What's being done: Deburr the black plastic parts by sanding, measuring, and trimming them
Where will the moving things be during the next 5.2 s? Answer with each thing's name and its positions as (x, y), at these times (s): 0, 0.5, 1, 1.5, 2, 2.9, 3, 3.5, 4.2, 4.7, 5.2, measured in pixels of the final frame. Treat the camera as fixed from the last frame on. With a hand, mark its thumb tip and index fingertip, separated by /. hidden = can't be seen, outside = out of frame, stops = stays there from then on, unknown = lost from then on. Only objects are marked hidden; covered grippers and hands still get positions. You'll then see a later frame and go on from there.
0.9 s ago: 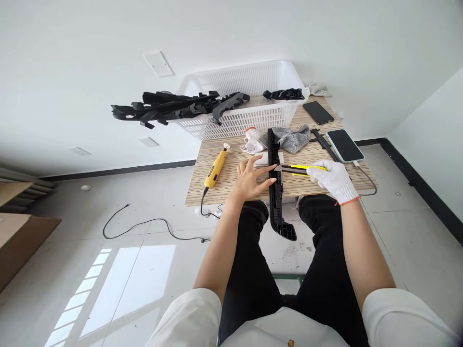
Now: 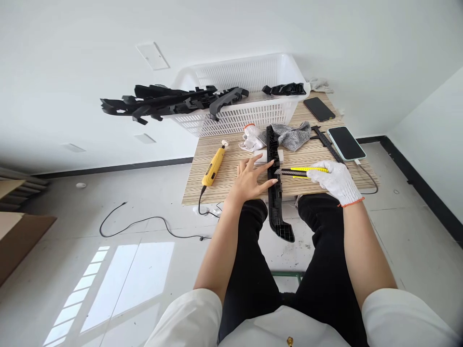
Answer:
yellow utility knife: (302, 172) (298, 172) (298, 170) (298, 169) (299, 167) (302, 168) (301, 172) (300, 161) (299, 154) (299, 156) (303, 168)
white rectangular power bank: (266, 156) (266, 156) (263, 157) (254, 160) (240, 160) stops
left hand: (276, 181)/(273, 162) (275, 180)/(271, 161) (264, 171)/(260, 153) (259, 169)/(247, 161) (270, 178)/(262, 162) (282, 171)/(277, 154) (282, 172)/(276, 155) (283, 173)/(271, 151) (282, 174)/(270, 153) (282, 174)/(272, 154) (282, 182)/(278, 161)
right hand: (307, 170)/(310, 170) (301, 171)/(305, 171) (302, 170)/(306, 171) (302, 169)/(305, 170) (301, 167)/(305, 168) (305, 170)/(309, 170) (304, 171)/(308, 170) (304, 162)/(308, 163) (300, 152)/(305, 154) (300, 154)/(306, 157) (306, 167)/(311, 169)

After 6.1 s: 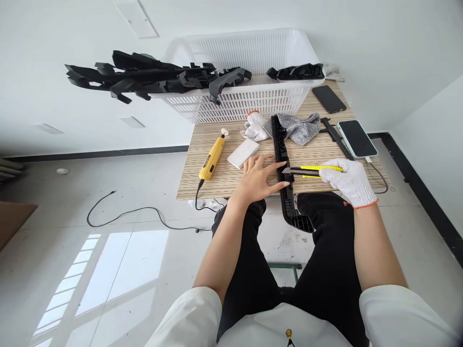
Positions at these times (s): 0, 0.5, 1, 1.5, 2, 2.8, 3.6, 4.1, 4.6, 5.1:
yellow utility knife: (312, 171) (312, 170) (312, 176) (312, 179) (313, 185) stops
left hand: (288, 183)/(284, 163) (287, 182)/(284, 162) (289, 191)/(283, 166) (288, 190)/(282, 167) (289, 196)/(284, 172) (289, 199)/(285, 173) (291, 202)/(279, 167) (280, 188)/(281, 170) (267, 188)/(283, 174) (268, 189)/(282, 176)
right hand: (318, 170)/(319, 169) (318, 171)/(320, 169) (318, 178)/(319, 173) (318, 180)/(319, 177) (319, 184)/(320, 179) (318, 187)/(319, 181) stops

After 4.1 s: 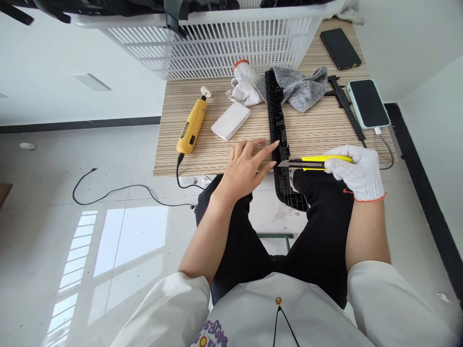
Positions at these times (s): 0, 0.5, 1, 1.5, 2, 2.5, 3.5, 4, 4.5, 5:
left hand: (275, 163)/(277, 143) (260, 163)/(278, 148) (261, 165)/(278, 150) (260, 164)/(279, 151) (258, 161)/(279, 152) (257, 160)/(278, 150) (259, 164)/(282, 157) (260, 163)/(282, 155) stops

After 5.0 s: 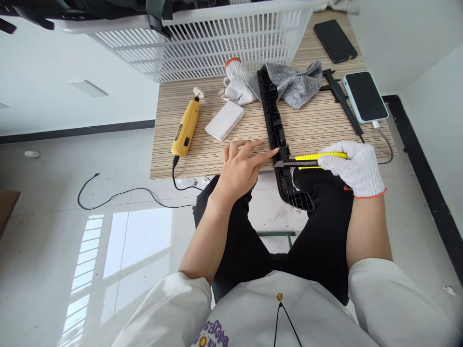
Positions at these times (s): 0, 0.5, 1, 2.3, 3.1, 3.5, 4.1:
left hand: (257, 159)/(277, 150) (259, 160)/(279, 147) (259, 160)/(279, 151) (259, 157)/(276, 144) (262, 158)/(279, 151) (256, 158)/(275, 151) (256, 161)/(276, 164)

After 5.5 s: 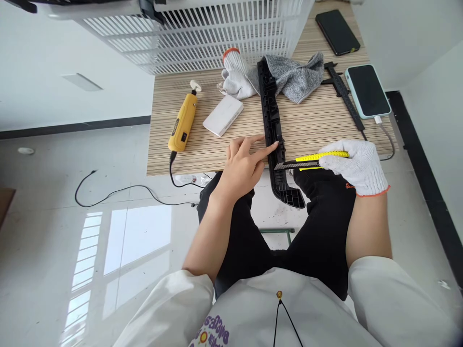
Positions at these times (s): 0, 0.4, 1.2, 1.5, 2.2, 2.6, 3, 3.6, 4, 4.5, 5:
yellow utility knife: (311, 161) (311, 159) (310, 157) (310, 158) (315, 149) (313, 151) (314, 152) (311, 159) (311, 157) (334, 152) (337, 168)
left hand: (258, 158)/(277, 144) (259, 159)/(278, 144) (257, 158)/(274, 141) (257, 159)/(275, 143) (269, 185)/(276, 163) (275, 184)/(279, 164) (280, 192)/(277, 166) (294, 201)/(296, 189) (295, 201)/(294, 188) (293, 201)/(289, 189) (288, 192)/(291, 174)
right hand: (317, 158)/(317, 155) (317, 157)/(318, 155) (318, 156)/(317, 152) (317, 158)/(317, 153) (321, 147)/(326, 146) (319, 150)/(323, 148) (321, 152)/(325, 150) (318, 155)/(320, 152) (318, 154)/(320, 153) (342, 151)/(341, 143) unknown

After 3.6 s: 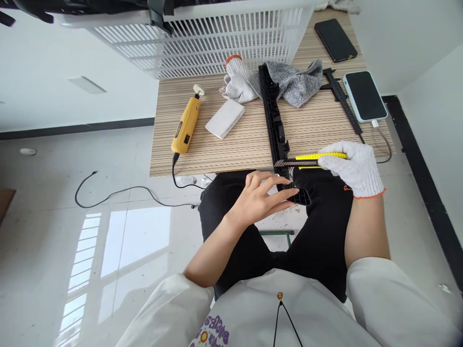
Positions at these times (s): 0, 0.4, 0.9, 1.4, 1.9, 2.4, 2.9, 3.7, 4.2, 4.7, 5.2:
yellow utility knife: (310, 161) (310, 159) (332, 154) (335, 170) (338, 187) (340, 205) (343, 192) (335, 186) (335, 193) (355, 185) (334, 130)
left hand: (294, 202)/(295, 190) (295, 202)/(294, 189) (293, 202)/(288, 190) (288, 193)/(291, 175) (296, 214)/(305, 188) (299, 204)/(304, 184) (292, 191)/(300, 182) (292, 191)/(299, 178) (291, 193)/(298, 178) (302, 209)/(308, 189) (265, 128)/(272, 111)
right hand: (317, 157)/(319, 154) (317, 156)/(319, 155) (340, 153)/(339, 145) unknown

